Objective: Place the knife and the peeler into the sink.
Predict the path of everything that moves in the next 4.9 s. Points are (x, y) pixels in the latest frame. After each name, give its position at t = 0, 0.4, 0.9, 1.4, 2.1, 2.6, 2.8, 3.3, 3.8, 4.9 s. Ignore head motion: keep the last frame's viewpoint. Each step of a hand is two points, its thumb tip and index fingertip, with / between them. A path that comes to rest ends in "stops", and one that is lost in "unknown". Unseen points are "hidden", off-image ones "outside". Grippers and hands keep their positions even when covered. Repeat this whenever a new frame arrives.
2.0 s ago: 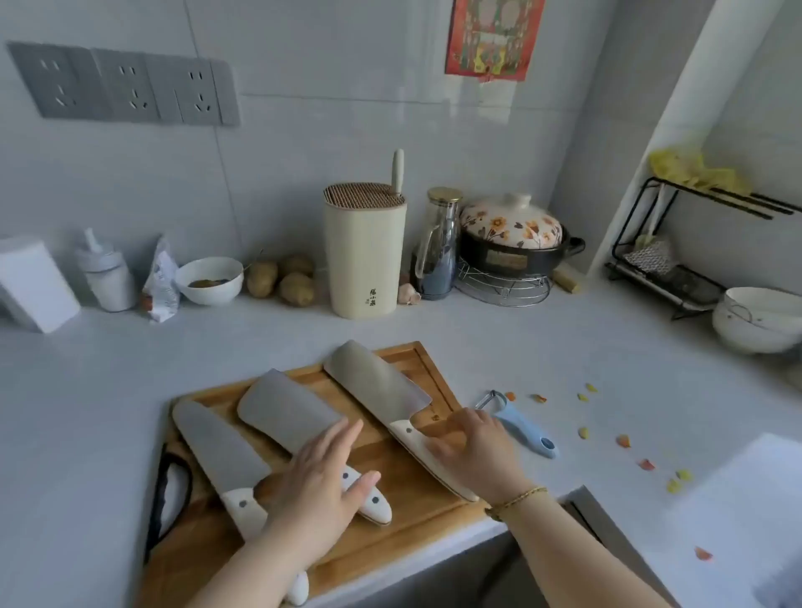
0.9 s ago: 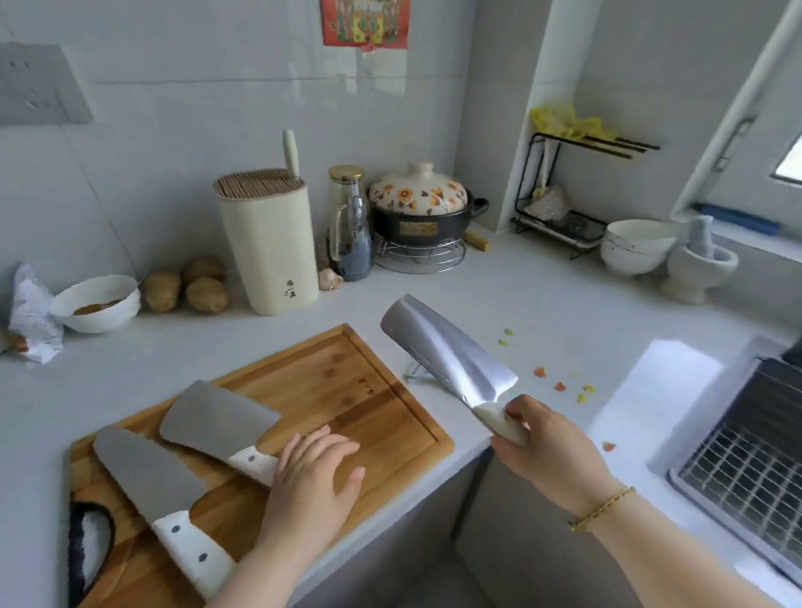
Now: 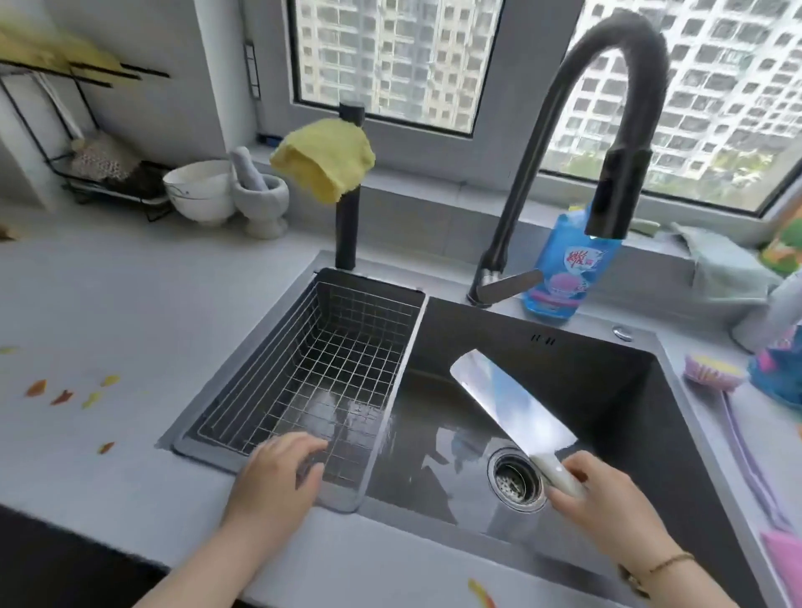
long rectangular cleaver with white handle: (529, 429) (487, 415) (466, 408) (462, 412) (459, 406) stops
light blue peeler: outside outside outside outside outside outside outside outside outside (526, 433)
left hand: (323, 449)/(327, 426) (339, 445)/(335, 448) (331, 444)/(324, 441) (331, 446)/(323, 442) (287, 460)/(298, 451) outside outside outside outside (392, 435)/(388, 393)
right hand: (543, 488)/(556, 481) (515, 445)/(515, 442) (493, 424)/(488, 410) (497, 428)/(494, 416) (453, 397)/(451, 390) (92, 467)/(80, 458) outside outside outside (536, 453)/(529, 436)

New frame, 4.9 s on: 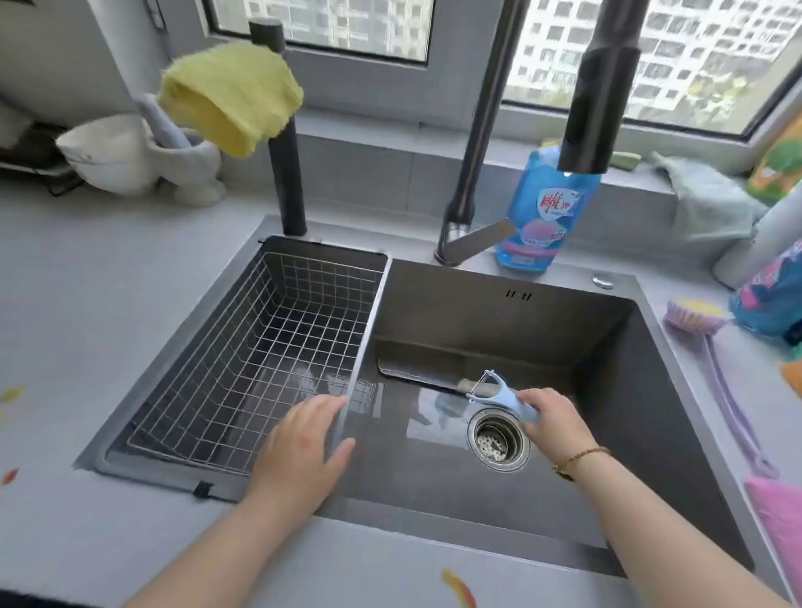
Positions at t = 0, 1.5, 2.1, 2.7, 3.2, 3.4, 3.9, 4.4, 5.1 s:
wide curved cleaver with white handle: outside outside outside outside outside outside outside outside (501, 369)
light blue peeler: (505, 396) (494, 374) hidden hidden hidden hidden hidden (500, 377) (500, 377)
left hand: (352, 423)/(346, 377) (368, 402)/(361, 367) outside unknown
right hand: (515, 420)/(508, 401) (511, 371)/(500, 357) (238, 412)/(211, 410) unknown

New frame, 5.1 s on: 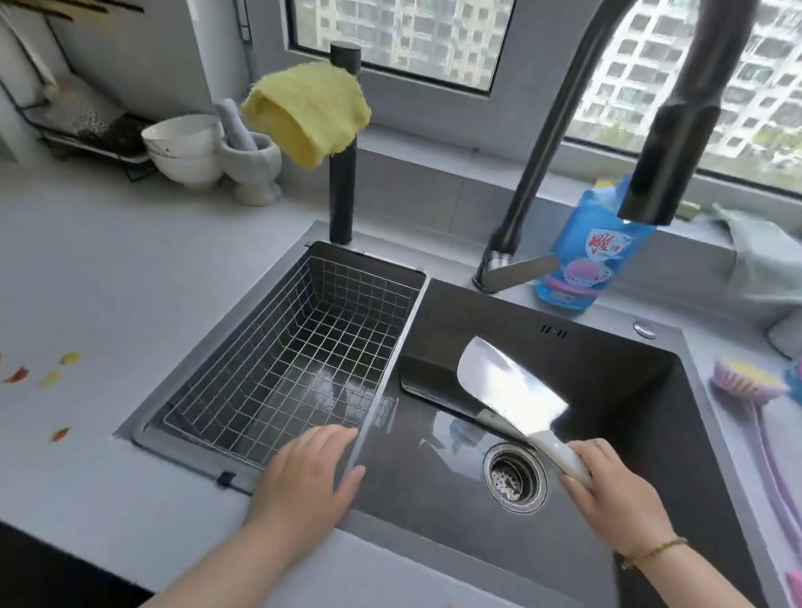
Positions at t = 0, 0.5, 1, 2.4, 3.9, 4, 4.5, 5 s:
wide curved cleaver with white handle: (526, 404) (449, 431) (441, 439) hidden hidden hidden hidden (434, 438)
pointed chef's knife with white handle: hidden hidden hidden hidden hidden hidden outside (354, 420)
left hand: (364, 472)/(364, 461) (361, 469)/(362, 428) (356, 471)/(353, 429) outside/(98, 586) unknown
right hand: (555, 466)/(556, 443) (485, 482)/(490, 468) (472, 462)/(468, 444) (315, 432)/(310, 422) unknown

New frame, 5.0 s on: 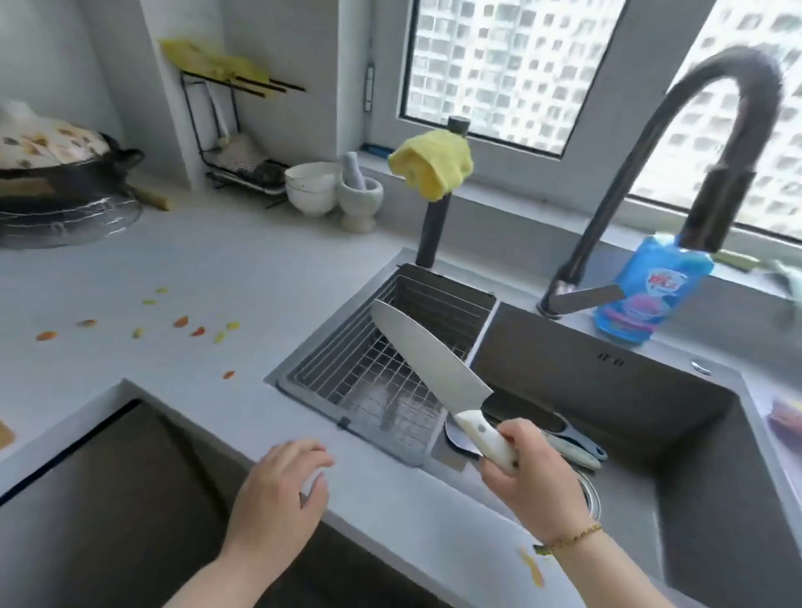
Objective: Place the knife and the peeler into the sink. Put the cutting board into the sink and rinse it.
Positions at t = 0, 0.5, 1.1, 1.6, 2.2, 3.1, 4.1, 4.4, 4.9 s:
pointed chef's knife with white handle: (455, 386) (578, 445) (513, 478) (505, 492) (514, 482) stops
bamboo cutting board: (5, 435) (5, 435) (5, 435) (5, 435) (5, 435) (5, 435) (55, 484) (82, 469) (71, 500)
left hand: (323, 475)/(334, 474) (447, 415)/(439, 380) (447, 431)/(436, 418) (445, 429)/(433, 416) (449, 426)/(441, 429) outside outside outside outside
right hand: (481, 451)/(493, 444) (606, 503)/(610, 495) (549, 523)/(546, 511) (540, 535)/(533, 511) (536, 483)/(539, 483) outside outside outside outside

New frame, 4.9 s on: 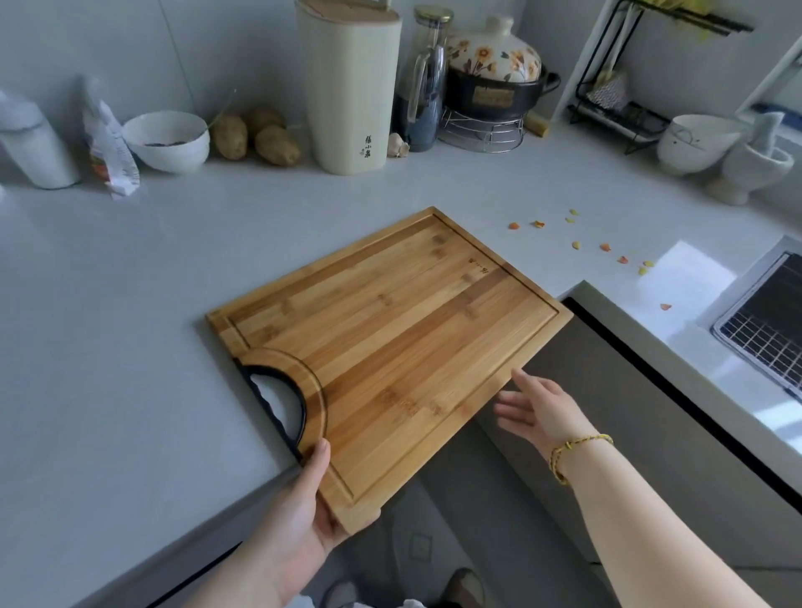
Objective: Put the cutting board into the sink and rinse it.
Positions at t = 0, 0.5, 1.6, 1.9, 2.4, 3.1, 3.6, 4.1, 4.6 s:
bamboo cutting board: (391, 345) (386, 360) hidden hidden hidden outside outside outside outside
left hand: (332, 436)/(361, 446) (324, 501)/(325, 475) unknown
right hand: (508, 370)/(504, 379) (514, 299)/(531, 320) unknown

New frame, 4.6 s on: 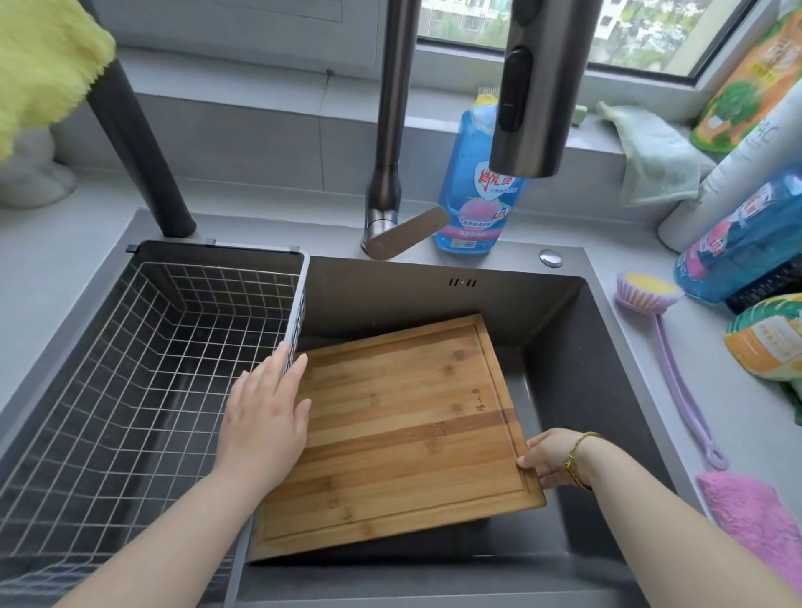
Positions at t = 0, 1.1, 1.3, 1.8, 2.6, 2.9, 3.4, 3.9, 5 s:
purple dish brush with yellow bristles: (668, 357) (668, 357) (668, 357) (668, 357) (668, 357) (664, 348) (611, 354) (498, 455) (510, 421)
left hand: (304, 399)/(298, 354) (327, 361)/(308, 313) (328, 360)/(310, 315) (328, 358)/(312, 313) (323, 410)/(309, 357) (344, 371)/(331, 319) (340, 367)/(325, 314) (337, 369)/(325, 319) (335, 368)/(326, 323)
right hand: (517, 464)/(517, 459) (422, 228)/(428, 194) (425, 213)/(424, 210) (422, 219)/(425, 215) (611, 314)/(617, 302) (684, 373)/(693, 374) (598, 371)/(611, 368) (498, 489)/(478, 461) (507, 415)/(478, 409)

